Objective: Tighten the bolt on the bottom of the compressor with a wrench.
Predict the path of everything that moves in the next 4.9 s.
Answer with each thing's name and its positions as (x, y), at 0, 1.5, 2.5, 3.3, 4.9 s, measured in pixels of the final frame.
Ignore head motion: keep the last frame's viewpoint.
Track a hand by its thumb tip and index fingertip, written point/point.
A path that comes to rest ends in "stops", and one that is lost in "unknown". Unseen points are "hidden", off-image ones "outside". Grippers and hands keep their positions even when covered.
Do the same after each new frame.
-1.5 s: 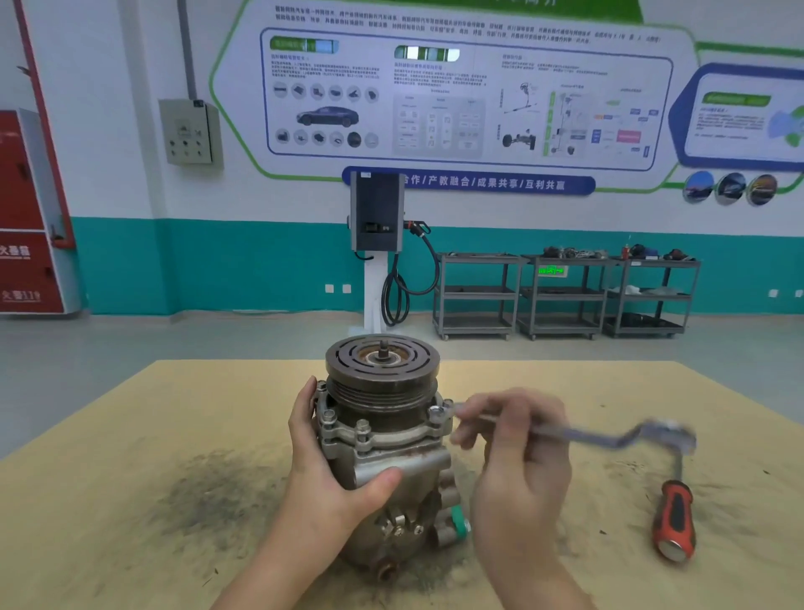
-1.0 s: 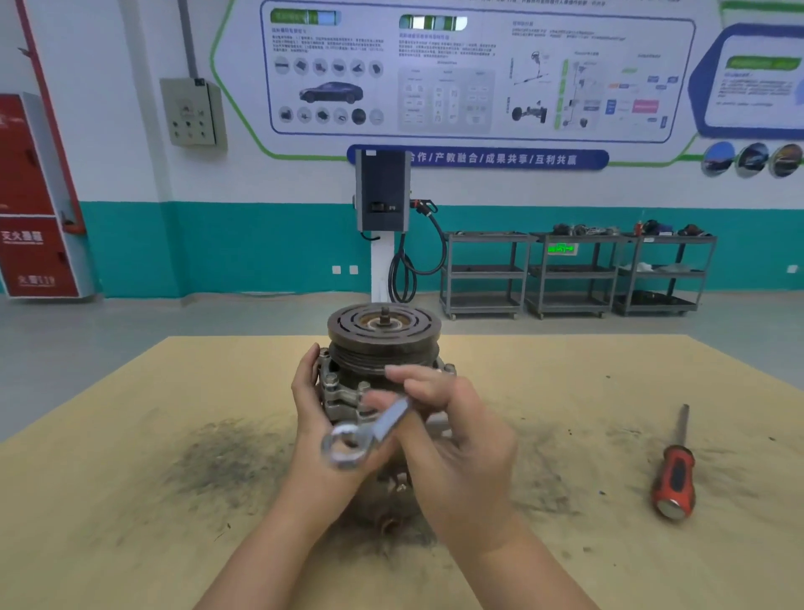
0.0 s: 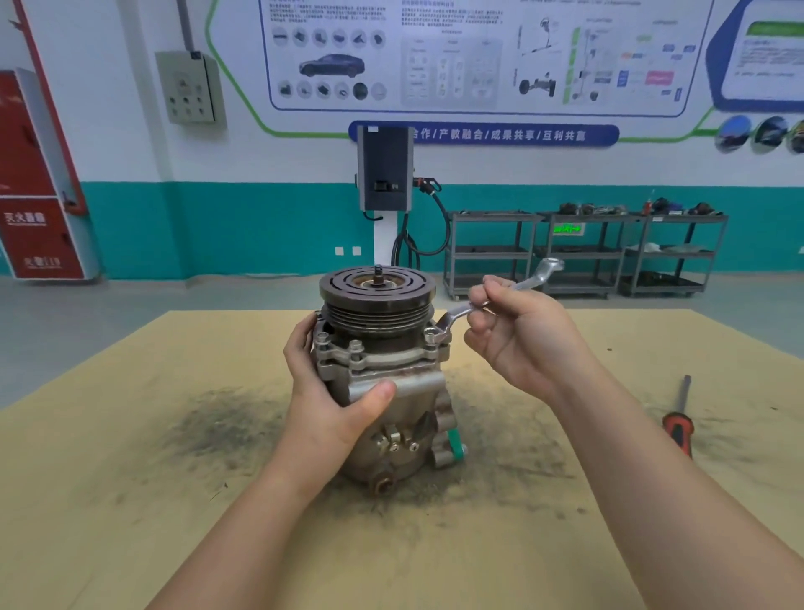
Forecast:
silver offset ring wrench: (495, 299) (529, 308) (549, 307) (541, 325) (445, 370)
left hand: (394, 388)/(324, 311) (383, 384)/(305, 299) (390, 389)/(308, 301) (398, 385)/(310, 300) (410, 400)/(300, 301)
right hand: (482, 285)/(486, 285) (512, 303)/(516, 289) (524, 276)/(489, 274) (544, 293)/(516, 301) (426, 313)/(394, 314)

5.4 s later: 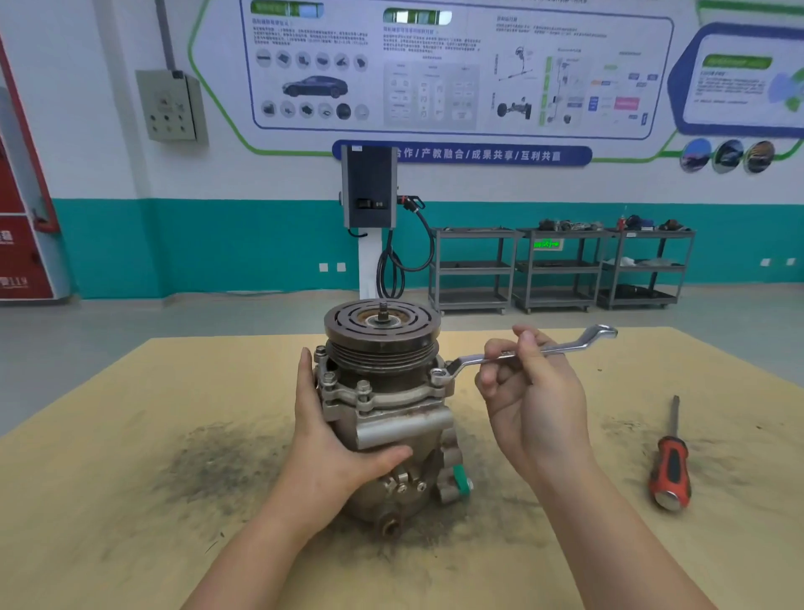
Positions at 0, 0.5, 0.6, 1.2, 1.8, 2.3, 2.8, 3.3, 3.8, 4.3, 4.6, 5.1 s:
silver offset ring wrench: (528, 353) (491, 421) (571, 367) (551, 381) (539, 349) (558, 407) (556, 351) (550, 409) (555, 346) (526, 350) (502, 349) (449, 469)
left hand: (417, 462)/(306, 344) (412, 447)/(312, 339) (415, 443)/(308, 345) (414, 442)/(307, 341) (416, 446)/(311, 339) (414, 438)/(311, 342) (411, 443)/(317, 342) (405, 438)/(312, 341) (409, 445)/(314, 340) (412, 445)/(316, 338) (411, 454)/(316, 335) (414, 447)/(312, 336)
right hand: (524, 336)/(518, 332) (441, 382)/(425, 379) (535, 335)/(504, 342) (520, 347)/(494, 360) (527, 332)/(508, 336) (525, 368)/(512, 363) (547, 321)/(521, 331) (516, 361)/(487, 369) (523, 330)/(523, 324) (502, 337)/(520, 310) (484, 334)/(502, 308) (418, 413)/(414, 405)

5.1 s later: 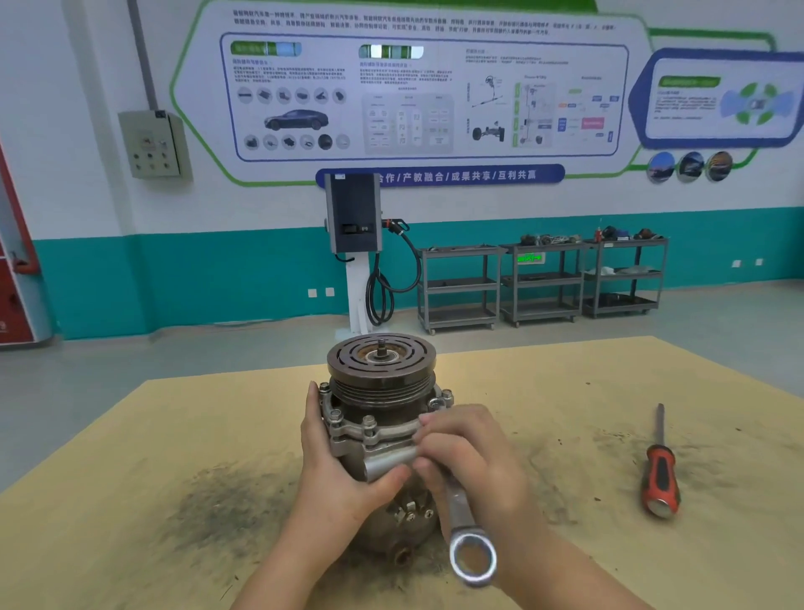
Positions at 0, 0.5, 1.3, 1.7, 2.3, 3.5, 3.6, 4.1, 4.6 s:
silver offset ring wrench: (455, 497) (516, 371) (469, 411) (518, 375) (488, 373) (500, 359) (487, 362) (547, 424) (526, 364)
right hand: (423, 446)/(419, 439) (506, 370)/(508, 352) (431, 397)/(432, 388) (498, 375)/(508, 357) (482, 371)/(488, 357) (493, 351)/(500, 328) (483, 348)/(486, 329) (523, 400)/(532, 387) (513, 358)/(522, 329)

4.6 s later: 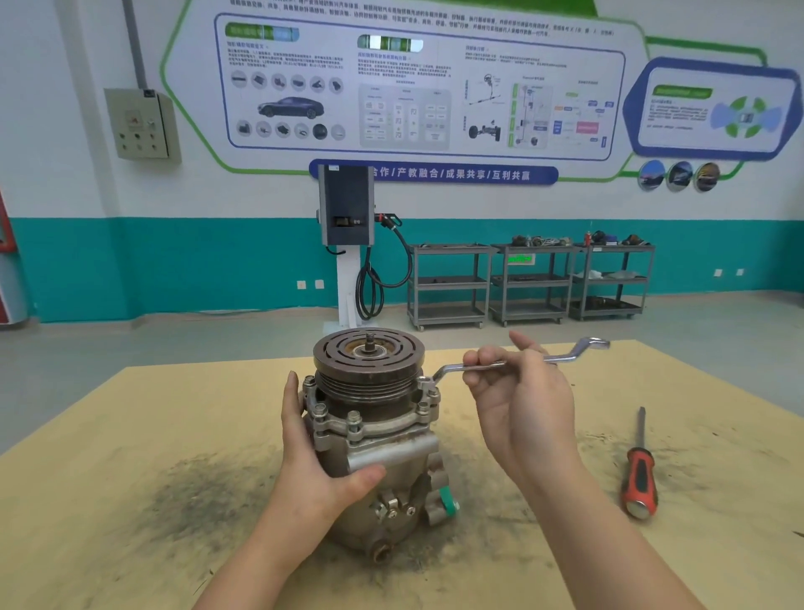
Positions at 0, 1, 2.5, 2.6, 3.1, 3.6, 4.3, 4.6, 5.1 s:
silver offset ring wrench: (515, 363) (411, 514) (483, 469) (467, 475) (529, 371) (489, 358) (510, 353) (505, 360) (474, 430)
metal compressor with pulley: (374, 444) (373, 444) (375, 447) (373, 445) (378, 434) (384, 417) (386, 425) stops
left hand: (399, 468)/(293, 370) (400, 469)/(312, 371) (398, 472)/(305, 375) (397, 472)/(311, 372) (404, 468)/(317, 367) (403, 451)/(335, 358) (406, 430)/(322, 362) (402, 437)/(314, 362) (404, 440)/(323, 361)
right hand: (502, 358)/(512, 329) (366, 448)/(360, 459) (449, 432)/(430, 418) (426, 434)/(407, 422) (516, 367)/(525, 344) (484, 353)/(489, 340) (494, 356)/(505, 340) (489, 365)/(501, 351) (446, 398)/(438, 385)

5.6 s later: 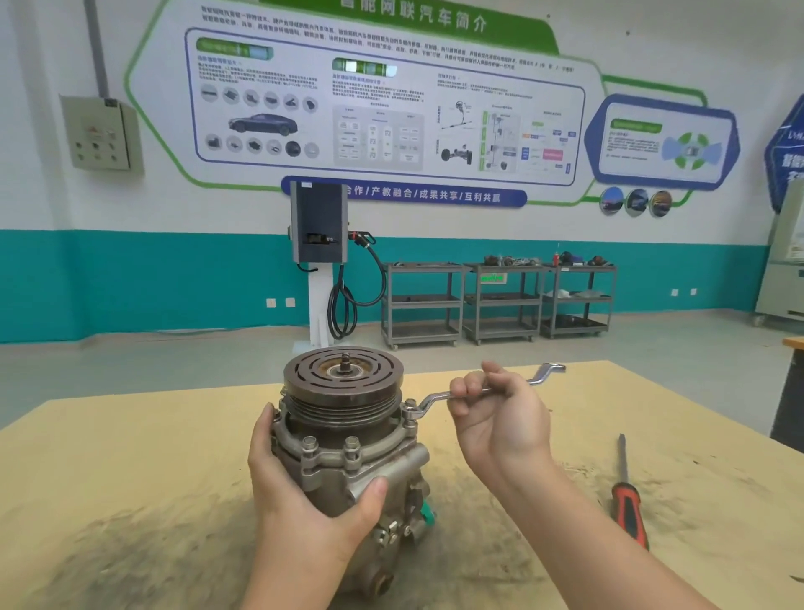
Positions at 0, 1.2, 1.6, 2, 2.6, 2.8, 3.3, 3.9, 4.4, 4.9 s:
silver offset ring wrench: (487, 390) (507, 403) (541, 458) (440, 536) (505, 407) (503, 400) (526, 419) (421, 532) (528, 404) (536, 439)
metal compressor with pulley: (352, 472) (349, 476) (352, 480) (344, 490) stops
left hand: (385, 492)/(276, 401) (323, 449)/(266, 386) (347, 464)/(293, 397) (379, 476)/(323, 435) (267, 424)/(276, 419) (274, 423)/(275, 421) (273, 428)/(281, 420) (263, 426)/(272, 426) (260, 426)/(274, 416) (292, 428)/(272, 434)
right hand: (483, 385)/(483, 366) (498, 394)/(505, 368) (508, 416)/(507, 403) (396, 469)/(375, 453) (504, 383)/(490, 377) (504, 377)/(487, 372) (523, 390)/(507, 394) (375, 483)/(363, 467) (509, 381)/(514, 358) (519, 398)/(520, 393)

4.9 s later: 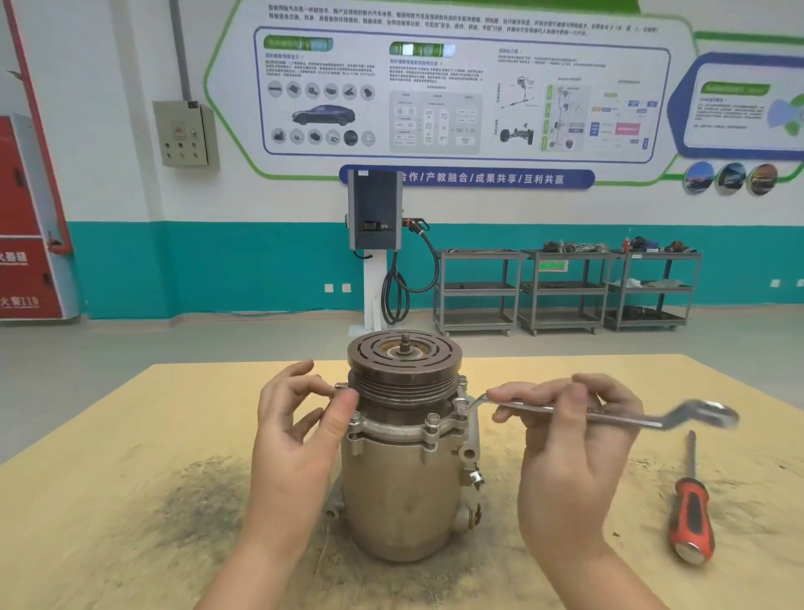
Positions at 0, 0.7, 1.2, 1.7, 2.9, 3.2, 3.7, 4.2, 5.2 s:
silver offset ring wrench: (588, 415) (594, 393) (561, 388) (568, 387) (561, 389) (501, 485) (543, 384) (582, 409) (525, 372)
left hand: (356, 391)/(338, 396) (358, 393)/(359, 409) (453, 422)/(432, 429) (453, 411)/(428, 434) (458, 427)/(438, 434) (438, 427)/(436, 428) (460, 449)/(325, 371) (460, 461)/(329, 367) (443, 458)/(350, 369)
right hand: (573, 375)/(573, 370) (580, 361)/(567, 363) (552, 364)/(547, 365) (565, 363)/(572, 347) (567, 364)/(551, 362) (459, 434)/(433, 424) (527, 366)/(530, 354) (557, 390)/(544, 388) (515, 363)/(507, 341)

